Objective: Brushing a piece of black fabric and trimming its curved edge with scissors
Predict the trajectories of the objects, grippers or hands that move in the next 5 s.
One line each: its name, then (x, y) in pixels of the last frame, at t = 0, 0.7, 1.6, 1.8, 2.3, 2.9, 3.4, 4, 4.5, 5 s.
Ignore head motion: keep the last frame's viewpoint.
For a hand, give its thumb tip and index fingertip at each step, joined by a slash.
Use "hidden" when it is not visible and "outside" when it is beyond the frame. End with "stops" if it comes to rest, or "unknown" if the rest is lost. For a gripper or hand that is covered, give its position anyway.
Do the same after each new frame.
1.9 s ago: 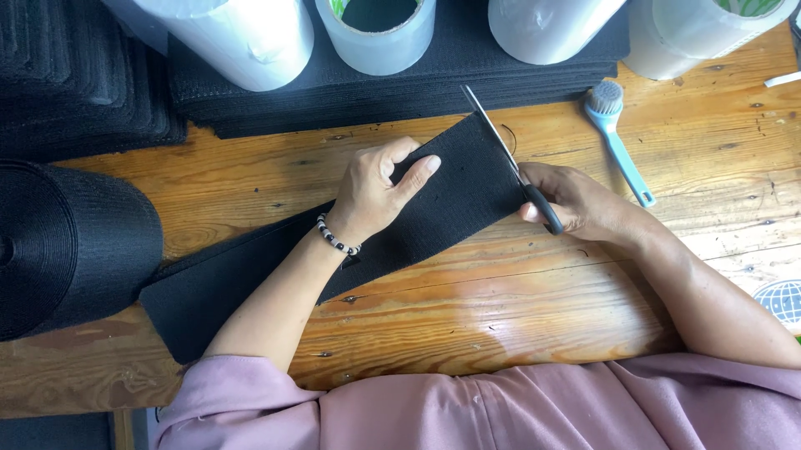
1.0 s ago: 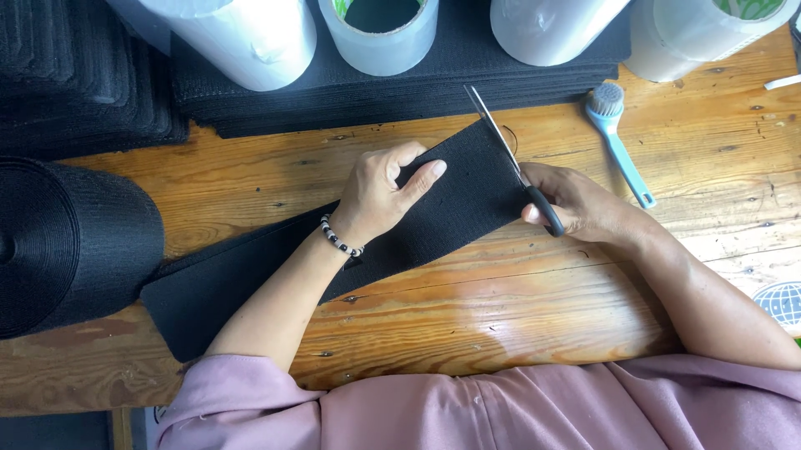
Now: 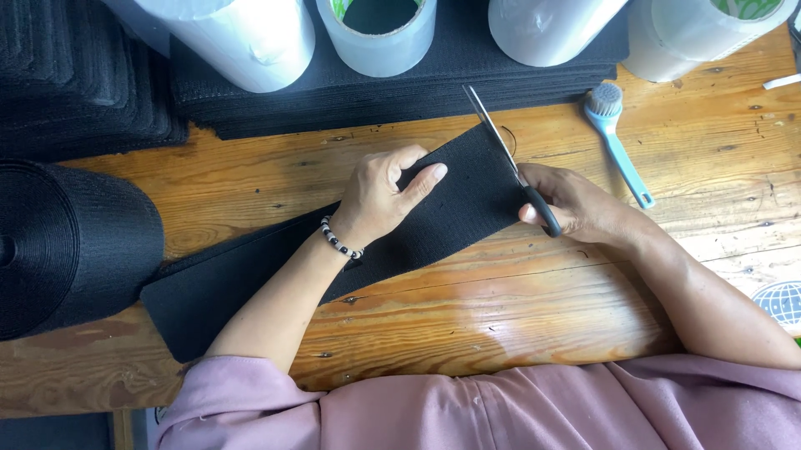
black-handled scissors: (517, 172) (518, 172) (520, 171) (520, 172) (518, 172) (518, 173) (519, 170) (518, 171) (520, 169) (546, 134)
left hand: (439, 165)/(419, 180) (443, 169)/(426, 179) (444, 171)/(429, 180) (444, 172)/(429, 179) (443, 172)/(428, 180) (447, 172)/(429, 182) (446, 172)/(428, 181) (449, 174)/(433, 184) (451, 176)/(434, 185) (447, 171)/(431, 181)
right hand: (514, 212)/(531, 209) (515, 208)/(533, 208) (517, 206)/(531, 207) (514, 208)/(528, 207) (514, 211)/(533, 208) (514, 212)/(531, 209) (516, 208)/(532, 208) (515, 211)/(533, 208) (515, 204)/(530, 205) (523, 182)/(528, 182)

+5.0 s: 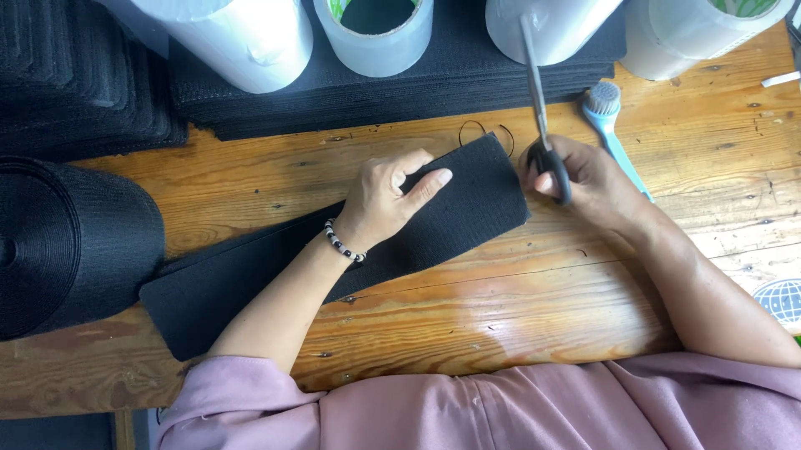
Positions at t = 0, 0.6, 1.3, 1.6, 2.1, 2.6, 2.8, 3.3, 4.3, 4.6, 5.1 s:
black-handled scissors: (543, 132) (547, 136) (532, 146) (517, 163) (502, 175) (500, 174) (500, 175) (501, 175) (502, 176) (511, 169) (500, 179)
long black fabric strip: (340, 247) (337, 242) (331, 237) stops
left hand: (445, 170)/(429, 180) (421, 150)/(412, 160) (398, 131)/(396, 140) (378, 122)/(378, 131) (381, 128)/(380, 132) stops
right hand: (521, 181)/(527, 181) (517, 189)/(522, 177) (505, 191)/(515, 188) (500, 210)/(508, 195) (492, 228)/(498, 210) (489, 226)/(497, 212) (488, 226)/(498, 212) (489, 225)/(499, 212) (488, 228)/(497, 215) (498, 218)/(499, 213) (494, 230)/(490, 219)

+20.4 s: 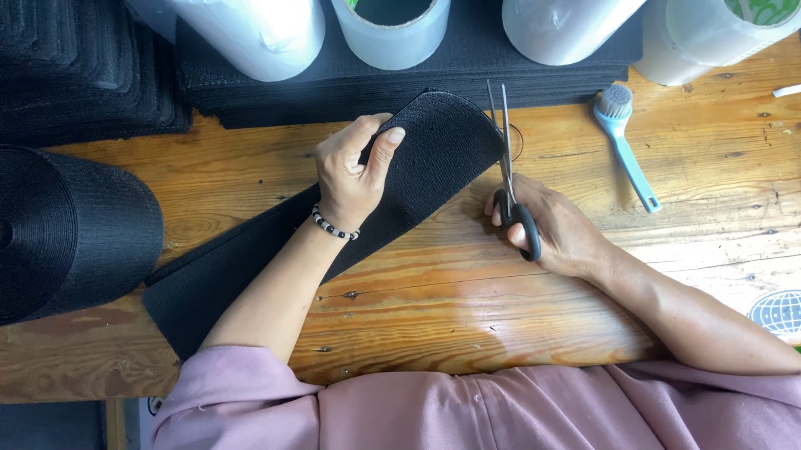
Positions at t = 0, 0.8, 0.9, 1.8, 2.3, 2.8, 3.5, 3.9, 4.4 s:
black-handled scissors: (508, 179) (506, 179) (506, 179) (507, 179) (508, 178) (507, 178) (525, 182) (528, 187) (531, 187)
left hand: (397, 127)/(397, 123) (395, 128)/(397, 124) (393, 128)/(395, 124) (394, 128)/(396, 125) (398, 132)/(399, 127) (396, 131)/(398, 127) (406, 136)/(407, 131) (408, 139)/(404, 144) (405, 138)/(410, 130)
right hand: (502, 231)/(492, 220) (488, 236)/(500, 214) (488, 236)/(502, 214) (488, 235)/(504, 213) (487, 233)/(503, 213) (488, 231)/(507, 214) (517, 232)/(533, 211) (521, 238)/(539, 208) (533, 239)/(545, 211)

